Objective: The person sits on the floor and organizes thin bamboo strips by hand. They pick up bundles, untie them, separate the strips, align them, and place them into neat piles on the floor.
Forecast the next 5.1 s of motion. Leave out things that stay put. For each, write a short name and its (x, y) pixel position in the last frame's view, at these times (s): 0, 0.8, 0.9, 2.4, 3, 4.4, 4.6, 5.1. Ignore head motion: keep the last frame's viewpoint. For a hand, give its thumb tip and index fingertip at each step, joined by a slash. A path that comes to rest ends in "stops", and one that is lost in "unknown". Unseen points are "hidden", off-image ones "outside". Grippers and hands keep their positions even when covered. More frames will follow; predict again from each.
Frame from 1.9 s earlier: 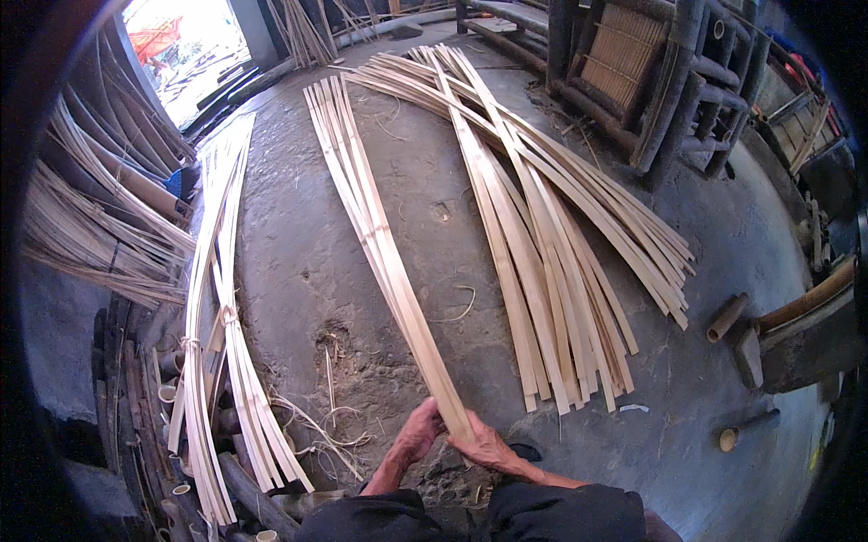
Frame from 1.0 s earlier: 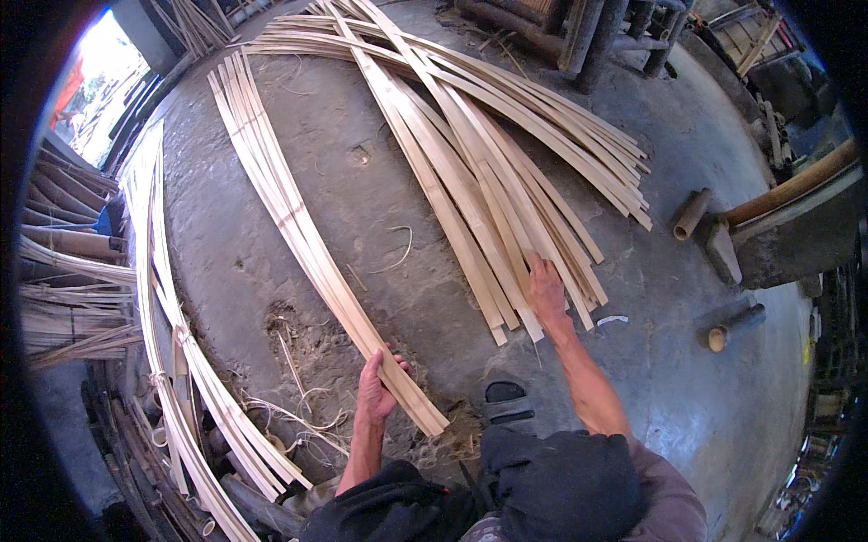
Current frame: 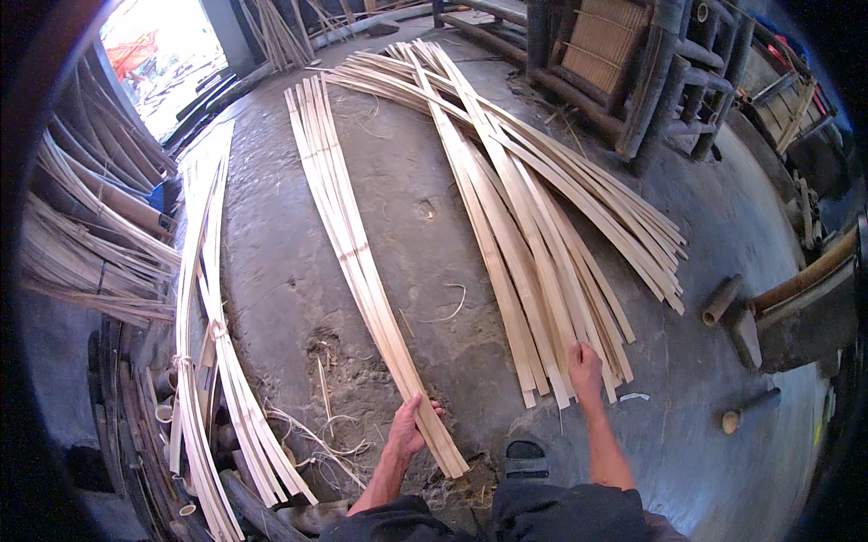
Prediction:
bundle of long pale bamboo strips: (353, 253) (414, 265) (406, 276) outside (373, 261) (405, 291) (403, 285) (483, 218)
left hand: (418, 394)/(427, 396) (386, 307)/(429, 299) (383, 299)/(429, 286) unknown
right hand: (570, 345)/(576, 346) (572, 478)/(572, 461) (576, 482)/(576, 465) unknown

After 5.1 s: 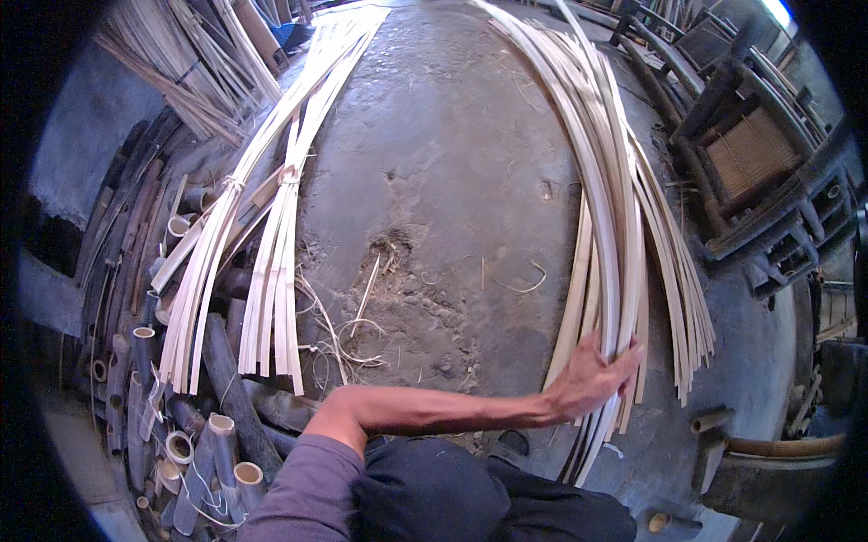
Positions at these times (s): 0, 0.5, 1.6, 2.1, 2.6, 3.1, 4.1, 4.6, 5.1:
bundle of long pale bamboo strips: (617, 230) (617, 183) (486, 216) (512, 223) (517, 240) (509, 246) (518, 229) stops
left hand: (641, 349)/(635, 360) (631, 102)/(631, 123) (503, 282)/(497, 291) (498, 303)/(490, 298) (377, 366)/(381, 365) (498, 350)/(504, 354) (428, 338)/(434, 346) (427, 355)/(431, 360) (427, 352)/(441, 359)
right hand: (536, 479)/(547, 465) (567, 413)/(584, 396) (473, 371)/(482, 364) (509, 369)/(521, 357) (523, 372)/(537, 358) (507, 376)/(515, 365) (464, 380)/(479, 358) (453, 381)/(465, 359) (451, 381)/(463, 358)

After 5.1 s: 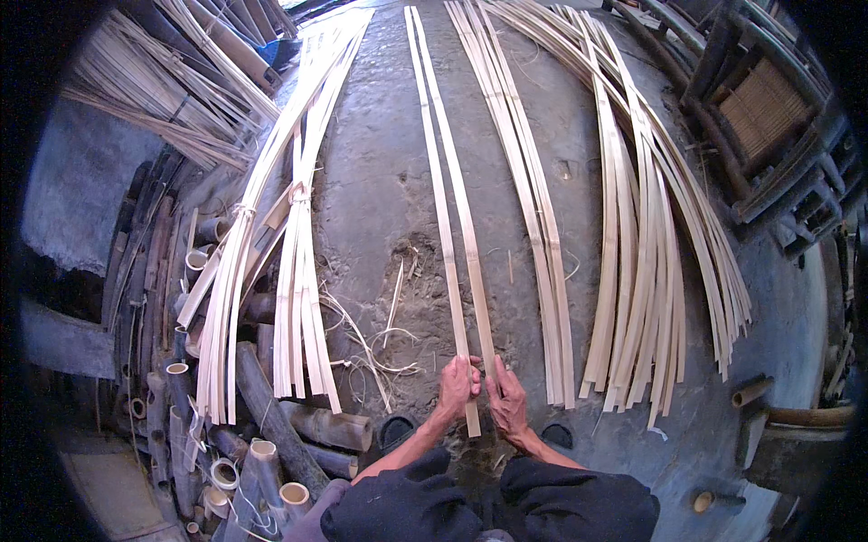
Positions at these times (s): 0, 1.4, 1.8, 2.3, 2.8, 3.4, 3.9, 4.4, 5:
single pale bamboo strip: (446, 244) (450, 244) (450, 243) (451, 240) (449, 241) (453, 243) (452, 249) (442, 246) (419, 240)
single pale bamboo strip: hidden hidden (512, 241) (521, 237) (492, 237) (477, 243) (479, 249) (472, 241) (472, 241)
left hand: (461, 354)/(476, 358) (481, 365)/(481, 363) (481, 365)/(481, 363) (481, 365)/(480, 364) (481, 365)/(480, 363) (481, 366)/(481, 362) (480, 366)/(477, 364) (468, 363)/(468, 368) (443, 348)/(443, 355)
right hand: (489, 380)/(498, 356) (543, 354)/(559, 331) (524, 355)/(533, 339) (530, 350)/(528, 339) (515, 357)/(521, 338) (495, 368)/(501, 347) (495, 370)/(501, 349) (526, 359)/(538, 338) (554, 351)/(567, 336)

